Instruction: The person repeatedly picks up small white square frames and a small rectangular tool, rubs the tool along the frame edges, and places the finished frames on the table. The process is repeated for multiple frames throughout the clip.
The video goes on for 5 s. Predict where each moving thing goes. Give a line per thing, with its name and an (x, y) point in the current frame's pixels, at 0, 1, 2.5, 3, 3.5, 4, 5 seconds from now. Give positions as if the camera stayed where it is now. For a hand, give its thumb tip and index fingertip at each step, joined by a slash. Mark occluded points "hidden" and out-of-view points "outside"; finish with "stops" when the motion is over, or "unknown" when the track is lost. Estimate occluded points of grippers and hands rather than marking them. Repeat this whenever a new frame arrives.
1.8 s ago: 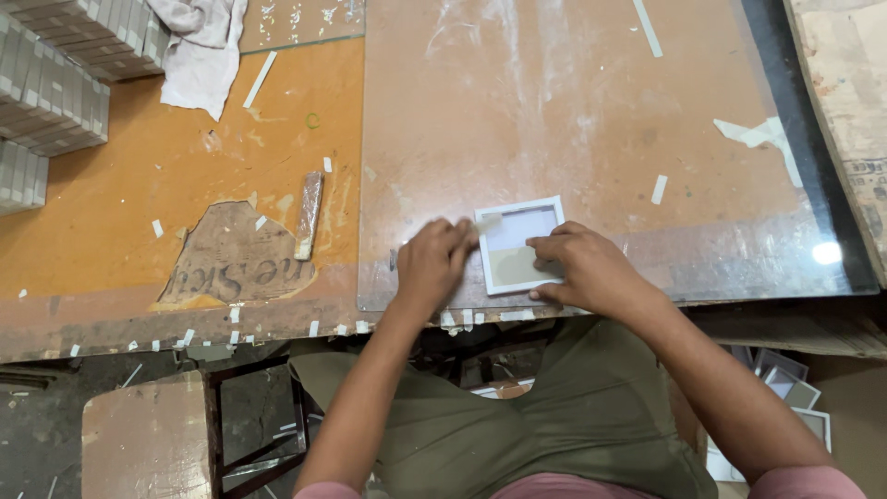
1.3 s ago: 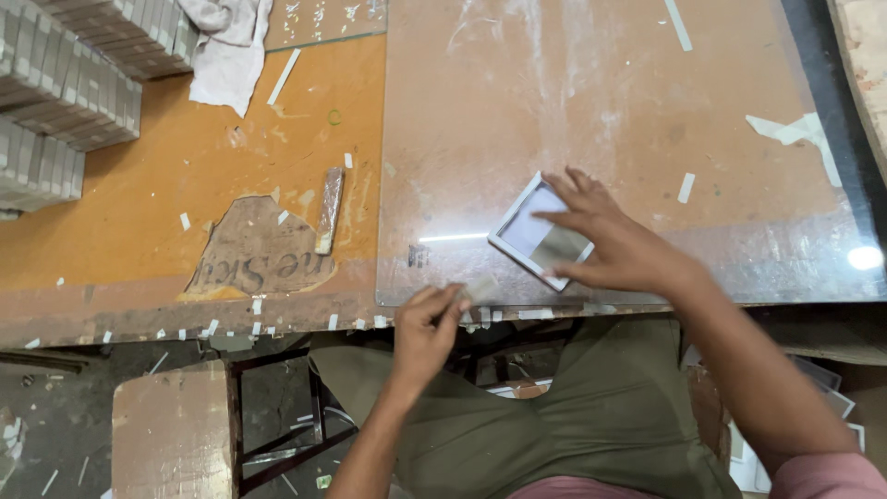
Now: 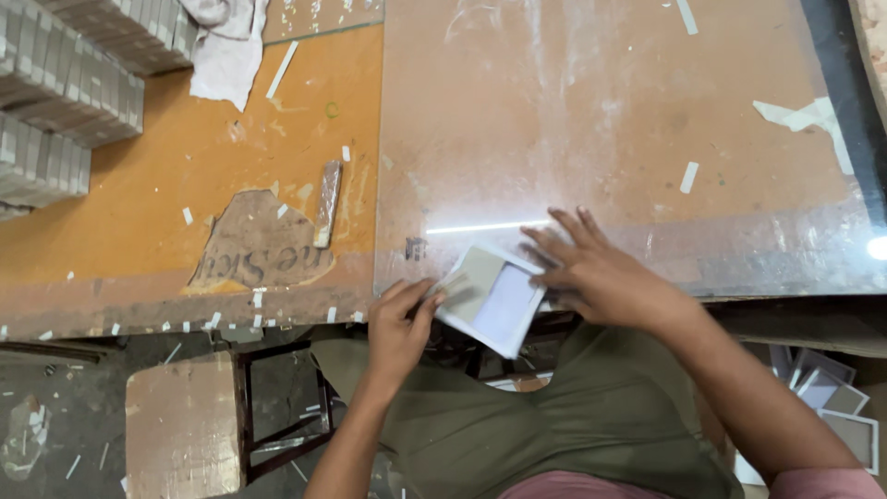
white square box frame: (491, 297) (520, 238) (494, 251) (463, 261) (485, 259) (499, 272) (509, 284)
flat rectangular rubbing tool: (446, 288) (487, 319) (476, 269) (504, 290) (456, 262) (465, 247) (446, 213)
left hand: (436, 294)/(433, 277) (480, 333)/(477, 323) (471, 286)/(468, 255) (496, 313)/(494, 278) (449, 279)/(449, 258) (458, 264)/(456, 243) (445, 227)/(440, 205)
right hand: (561, 305)/(527, 278) (525, 288)/(540, 267) (544, 280)/(504, 254) (506, 306)/(487, 295) (514, 319)/(494, 298) (502, 320)/(504, 274) (524, 340)/(510, 295)

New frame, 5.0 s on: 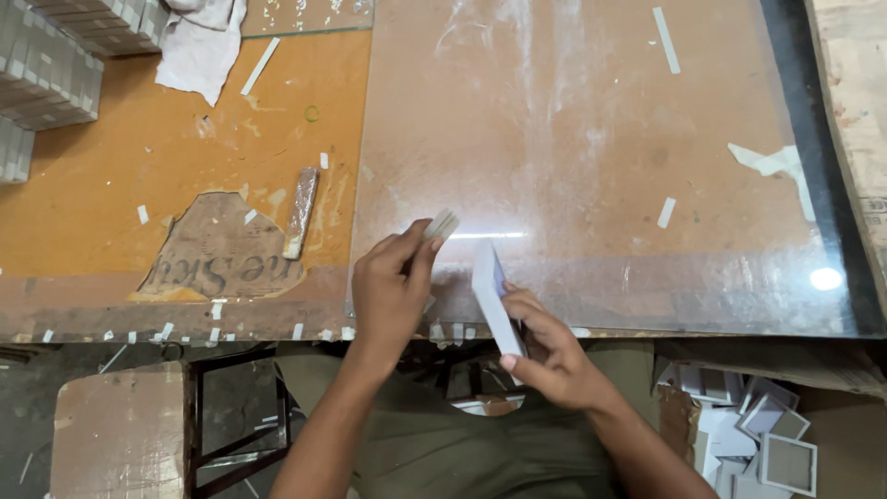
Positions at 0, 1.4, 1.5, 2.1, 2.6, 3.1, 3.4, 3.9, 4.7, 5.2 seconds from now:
white square box frame: (496, 302) (535, 203) (529, 203) (513, 243) (513, 241) (519, 244) (532, 246) (507, 238) stops
flat rectangular rubbing tool: (438, 229) (509, 245) (508, 247) (466, 191) (454, 285) (476, 197) (481, 228) (487, 264) (431, 250) (496, 234)
left hand: (436, 242)/(433, 220) (500, 253)/(505, 244) (494, 258)/(502, 248) (490, 191)/(500, 180) (477, 295)/(487, 279) (473, 217)/(470, 199) (512, 222)/(514, 210) (507, 291)/(529, 274) (456, 248)/(450, 232) (522, 259)/(540, 242)
right hand: (509, 360)/(496, 313) (507, 272)/(549, 211) (510, 264)/(546, 217) (530, 295)/(556, 241) (532, 297)/(564, 208) (527, 302)/(561, 201) (530, 302)/(569, 198) (532, 301)/(542, 219) (522, 306)/(546, 220) (519, 304)/(565, 195)

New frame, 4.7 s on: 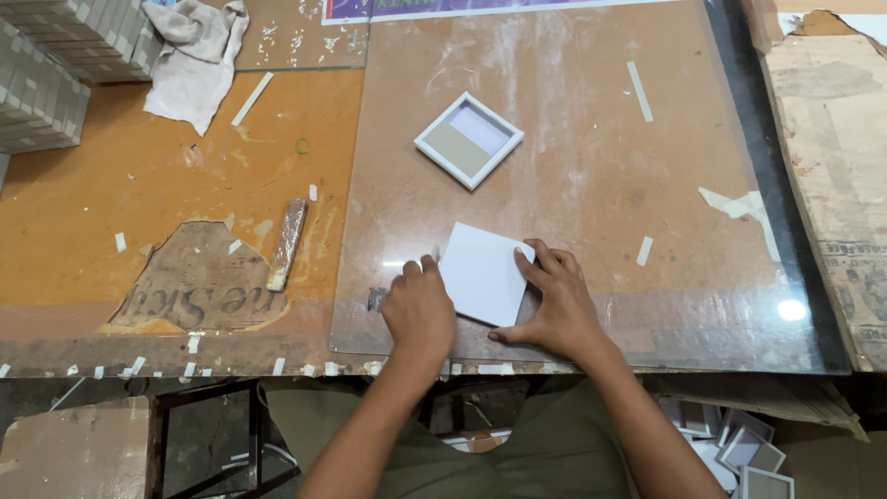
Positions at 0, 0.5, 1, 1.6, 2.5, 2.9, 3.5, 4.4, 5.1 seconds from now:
white square box frame: (485, 273) (483, 270) (568, 287) (772, 498) hidden hidden hidden hidden hidden
flat rectangular rubbing tool: (406, 281) (472, 267) (368, 306) (373, 310) (357, 310) (356, 309) (358, 307) (360, 303) (394, 289)
white square box frame: (468, 140) (468, 140) (468, 140) (468, 140) (436, 201) (470, 316) (462, 295) (472, 282) (494, 280)
left hand: (432, 280)/(426, 263) (498, 293)/(515, 276) (396, 313)/(404, 297) (399, 315)/(411, 300) (390, 308)/(391, 289) (391, 307)/(389, 287) (387, 307)/(388, 285) (388, 306)/(389, 282) (393, 306)/(396, 281)
right hand: (498, 340)/(521, 253) (495, 338)/(539, 231) (565, 351)/(629, 283) (752, 496)/(837, 495) (452, 248)/(464, 200) (506, 340)/(497, 276) (481, 322)/(474, 259) (489, 327)/(469, 268) (508, 331)/(479, 279)

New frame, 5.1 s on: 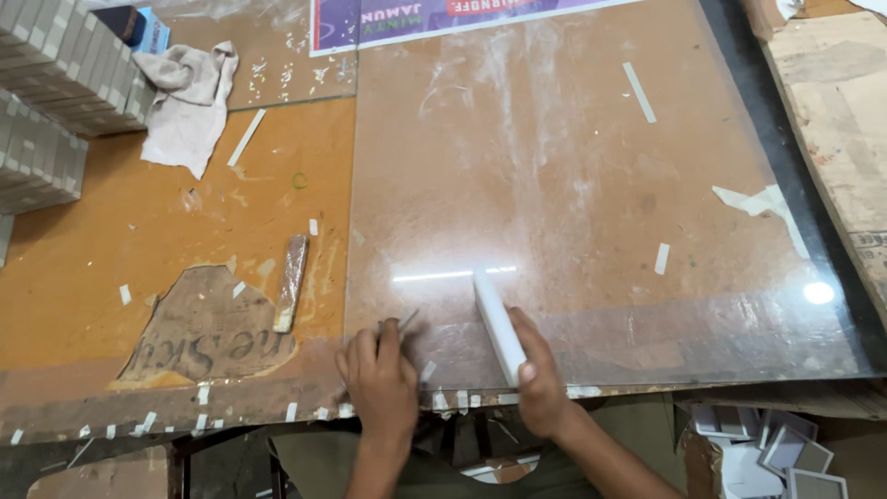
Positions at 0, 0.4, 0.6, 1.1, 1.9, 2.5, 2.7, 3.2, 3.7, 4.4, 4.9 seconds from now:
flat rectangular rubbing tool: (401, 324) (470, 355) (415, 309) (472, 392) (385, 292) (477, 381) (389, 301) (452, 371) (472, 390) (396, 294) (433, 423)
white square box frame: (499, 327) (472, 354) (480, 358) (458, 324) (453, 351) (448, 336) (446, 361) (449, 323) (441, 330) (485, 317) (478, 323)
left hand: (400, 342)/(402, 317) (445, 371)/(459, 338) (406, 320)/(407, 292) (469, 395)/(459, 364) (395, 298)/(392, 279) (463, 389)/(467, 363) (396, 308)/(400, 296) (452, 379)/(446, 348) (466, 401)/(464, 372) (398, 297)/(390, 286) (470, 401)/(475, 375)
right hand: (519, 364)/(486, 308) (489, 416)/(467, 343) (494, 413)/(475, 343) (479, 393)/(465, 378) (482, 407)/(473, 386) (481, 394)/(461, 372) (475, 412)/(457, 380) (472, 378)/(462, 357) (468, 393)/(461, 385) (516, 382)/(511, 335) (504, 374)/(504, 339)

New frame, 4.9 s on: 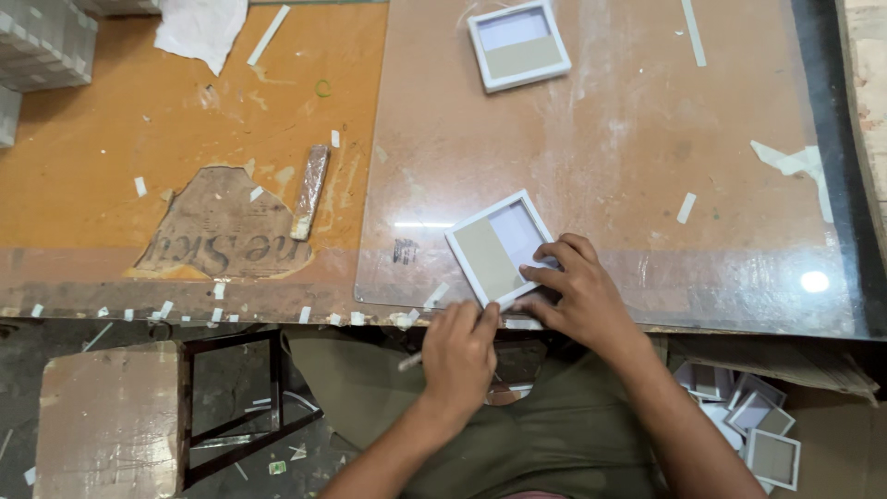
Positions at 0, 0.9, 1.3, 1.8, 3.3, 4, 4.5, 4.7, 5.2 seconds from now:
flat rectangular rubbing tool: (446, 342) (421, 242) (458, 254) (541, 254) (490, 321) (422, 255) (517, 317) (513, 295) (517, 320)
white square box frame: (503, 251) (501, 256) (499, 265) (488, 254) (500, 272) (477, 296) (498, 292) (503, 293) (456, 275)
left hand: (485, 327)/(494, 302) (461, 247)/(479, 235) (449, 271)/(454, 248) (525, 254)/(529, 239) (479, 329)/(487, 302) (426, 256)/(431, 236) (515, 330)/(515, 304) (506, 306)/(514, 278) (521, 332)/(516, 304)
right hand: (522, 307)/(525, 273) (499, 312)/(524, 231) (491, 328)/(531, 225) (506, 298)/(558, 220) (523, 321)/(501, 267) (497, 360)/(484, 285) (511, 357)/(487, 273) (507, 340)/(498, 272) (487, 346)/(478, 313)

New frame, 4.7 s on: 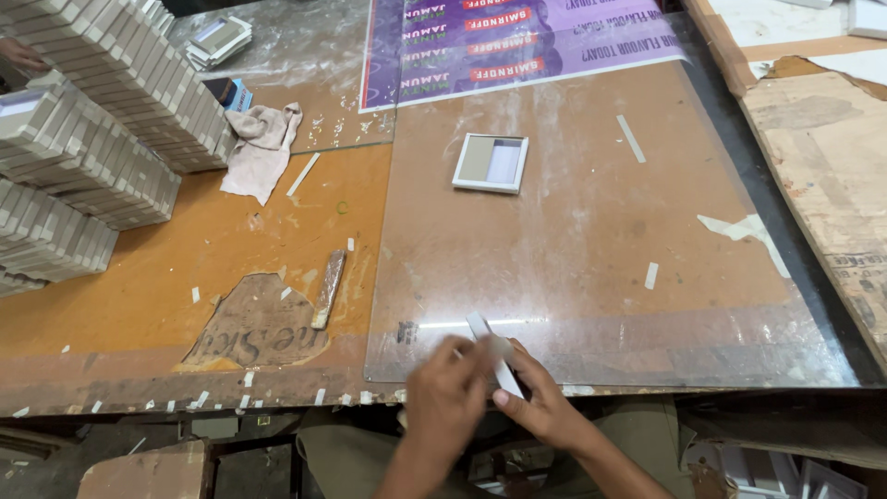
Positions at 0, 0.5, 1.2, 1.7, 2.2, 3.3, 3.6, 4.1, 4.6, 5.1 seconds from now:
flat rectangular rubbing tool: (495, 349) (499, 369) (484, 361) (425, 299) (498, 363) (472, 279) (493, 340) (489, 289) (483, 360) (507, 360)
white square box frame: (493, 355) (452, 342) (478, 351) (473, 347) (483, 344) (523, 313) (520, 312) (532, 316) (519, 322) (505, 316)
left hand: (490, 359)/(494, 334) (502, 380)/(497, 356) (483, 364)/(481, 341) (431, 303)/(423, 287) (493, 373)/(492, 348) (502, 277)/(517, 261) (510, 345)/(525, 317) (523, 276)/(529, 262) (508, 376)/(529, 360) (543, 344)/(549, 313)
right hand: (498, 395)/(489, 338) (482, 404)/(475, 377) (495, 400)/(489, 358) (501, 417)/(481, 378) (514, 396)/(503, 383) (531, 360)/(556, 269) (533, 357)/(558, 273) (526, 364)/(570, 266) (540, 372)/(543, 297) (537, 361)/(555, 289)

